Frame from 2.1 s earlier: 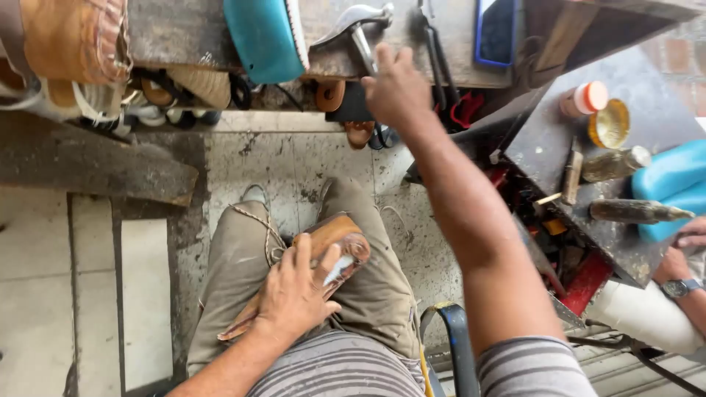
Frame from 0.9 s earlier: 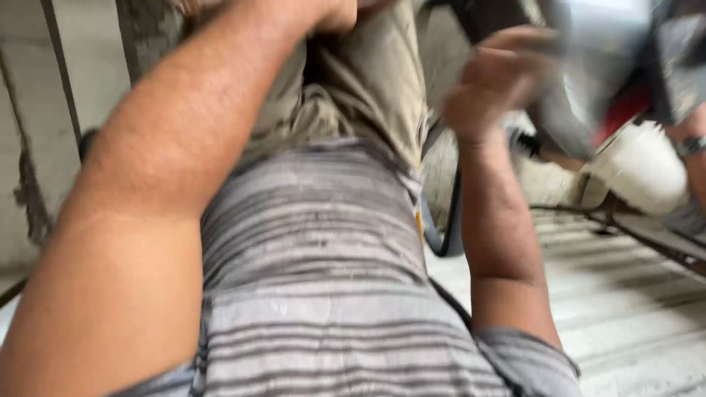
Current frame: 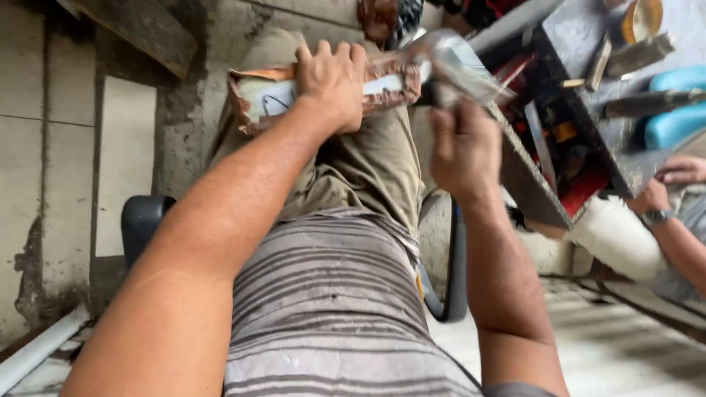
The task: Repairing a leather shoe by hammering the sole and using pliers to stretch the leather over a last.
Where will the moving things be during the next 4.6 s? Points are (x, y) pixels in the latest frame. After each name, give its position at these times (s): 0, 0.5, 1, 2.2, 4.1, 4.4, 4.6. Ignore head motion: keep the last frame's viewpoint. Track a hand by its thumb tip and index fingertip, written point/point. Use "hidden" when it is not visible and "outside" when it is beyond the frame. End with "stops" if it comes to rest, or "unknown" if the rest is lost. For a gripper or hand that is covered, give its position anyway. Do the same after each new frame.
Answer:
tan leather boot: (325, 88) (324, 81) (320, 102) (319, 76) hidden (255, 1) outside
steel cobbler's hammer: (447, 86) (526, 96) (441, 114) (443, 87) outside stops
dark metal lasting pliers: hidden hidden hidden hidden outside (456, 14) (390, 187)
left hand: (353, 112)/(358, 49) (338, 139)/(341, 91) (350, 88)/(359, 63) (345, 115)/(354, 50) unknown
right hand: (441, 111)/(448, 114) (472, 95)/(475, 91) (439, 138)/(444, 145) (441, 111)/(446, 119) outside (446, 75)/(451, 61) (416, 210)/(410, 195)

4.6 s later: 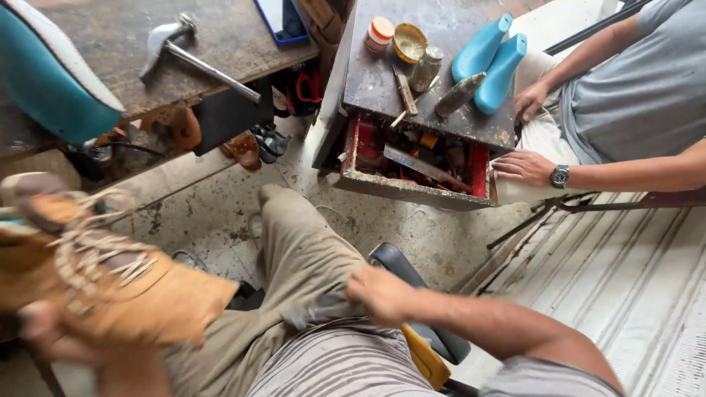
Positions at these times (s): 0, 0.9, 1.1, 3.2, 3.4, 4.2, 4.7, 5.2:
tan leather boot: (110, 281) (228, 256) (211, 260) (299, 295) (304, 316) (285, 340) (271, 331) (282, 316)
dark metal lasting pliers: (329, 307) (318, 348) (318, 348) hidden hidden hidden hidden hidden
left hand: (79, 256)/(110, 208) (222, 293)/(233, 301) (212, 256)/(171, 250) (279, 296)/(264, 269) (252, 295)/(266, 273) (243, 296)/(246, 292) (225, 287)/(212, 297) unknown
right hand: (365, 302)/(351, 295) (227, 274)/(212, 242) (216, 262)/(209, 218) (336, 271)/(316, 248) (307, 263)/(291, 262) (287, 289)/(267, 267) (302, 385)/(301, 364) (313, 355)/(325, 327)

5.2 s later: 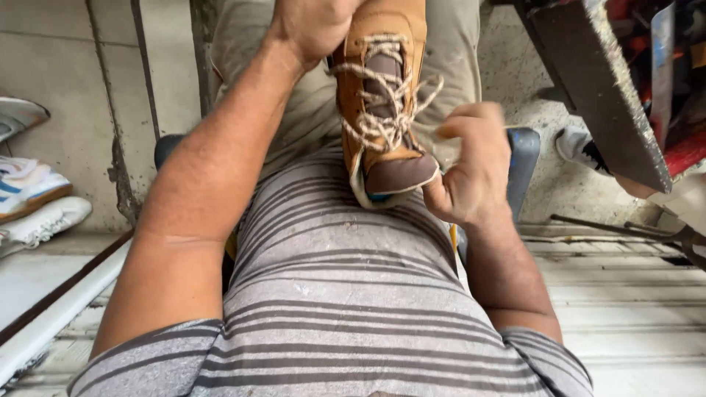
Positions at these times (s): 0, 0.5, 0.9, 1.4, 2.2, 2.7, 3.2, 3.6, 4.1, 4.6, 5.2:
tan leather boot: (425, 89) (470, 76) (517, 63) outside outside outside outside outside outside outside outside
dark metal lasting pliers: hidden hidden hidden (410, 144) (473, 91) outside outside (441, 23) (442, 18) (433, 24) (433, 6)
right hand: (415, 159)/(442, 144) (404, 185)/(418, 189) (486, 125)/(463, 30) (416, 150)/(424, 120) (455, 121)/(445, 96) (407, 50)/(402, 21) (430, 51)/outside (430, 48)/(438, 28) (426, 47)/(440, 6) (422, 49)/(427, 12) (428, 44)/outside

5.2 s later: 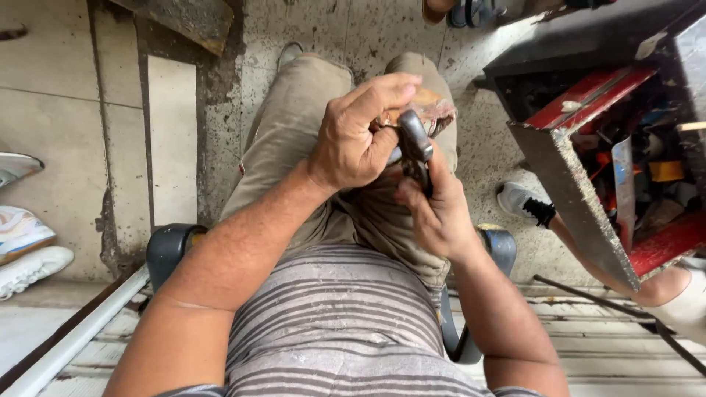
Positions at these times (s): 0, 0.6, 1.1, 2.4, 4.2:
tan leather boot: (406, 119) (409, 120) (421, 145) (413, 110) (471, 142)
dark metal lasting pliers: (415, 152) (419, 157) (453, 179) (500, 132) (415, 248)
left hand: (386, 123)/(412, 94) (387, 130)/(415, 104) (410, 161)/(433, 117) (422, 120)/(392, 71) (464, 149)/(474, 102)
right hand: (409, 182)/(414, 136) (409, 185)/(429, 136) (452, 204)/(445, 172) (467, 163)/(487, 107) (562, 119)/(565, 122)

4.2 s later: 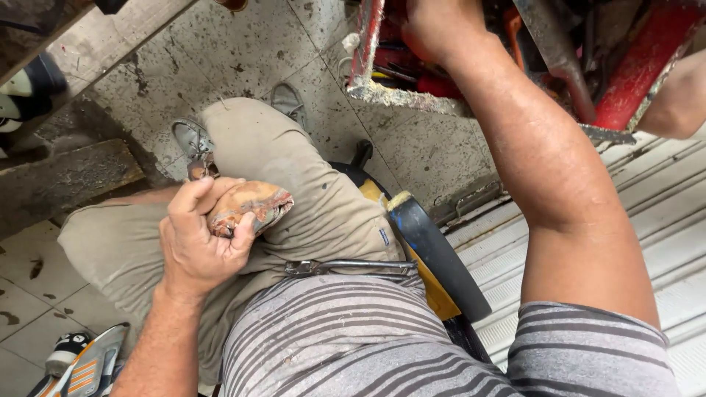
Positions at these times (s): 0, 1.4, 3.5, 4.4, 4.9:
tan leather boot: (245, 207) (238, 213) (211, 233) (184, 247) (181, 243)
right hand: (410, 15)/(416, 15) (406, 18)/(395, 1) (465, 51)/(479, 67) (243, 218)/(250, 210) (238, 219)/(249, 214)

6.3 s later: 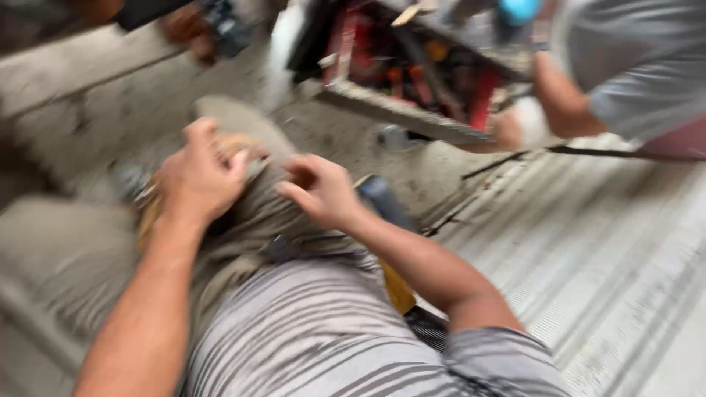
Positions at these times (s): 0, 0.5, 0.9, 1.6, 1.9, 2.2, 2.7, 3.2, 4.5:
tan leather boot: (204, 171) (188, 174) (180, 180) (191, 166) (203, 171) (185, 164) (154, 174) (144, 177) (171, 155)
dark metal lasting pliers: (311, 245) (317, 219) (260, 141) (286, 120) (309, 135) (344, 134) (226, 163) (220, 166) (218, 162)
left hand: (239, 155)/(210, 128) (236, 144)/(204, 111) (237, 141)/(198, 114) (235, 137)/(198, 101) (238, 144)/(202, 109) (199, 146)/(159, 113) (130, 147)/(94, 127) (105, 151)/(94, 135) (193, 171)/(137, 129)
right hand: (279, 185)/(286, 169) (342, 240)/(312, 222) (291, 177)/(281, 138) (288, 154)/(297, 157) (305, 151)/(323, 170) (321, 179)/(335, 142) (240, 206)/(230, 182) (234, 208)/(217, 182) (221, 192)/(202, 142)

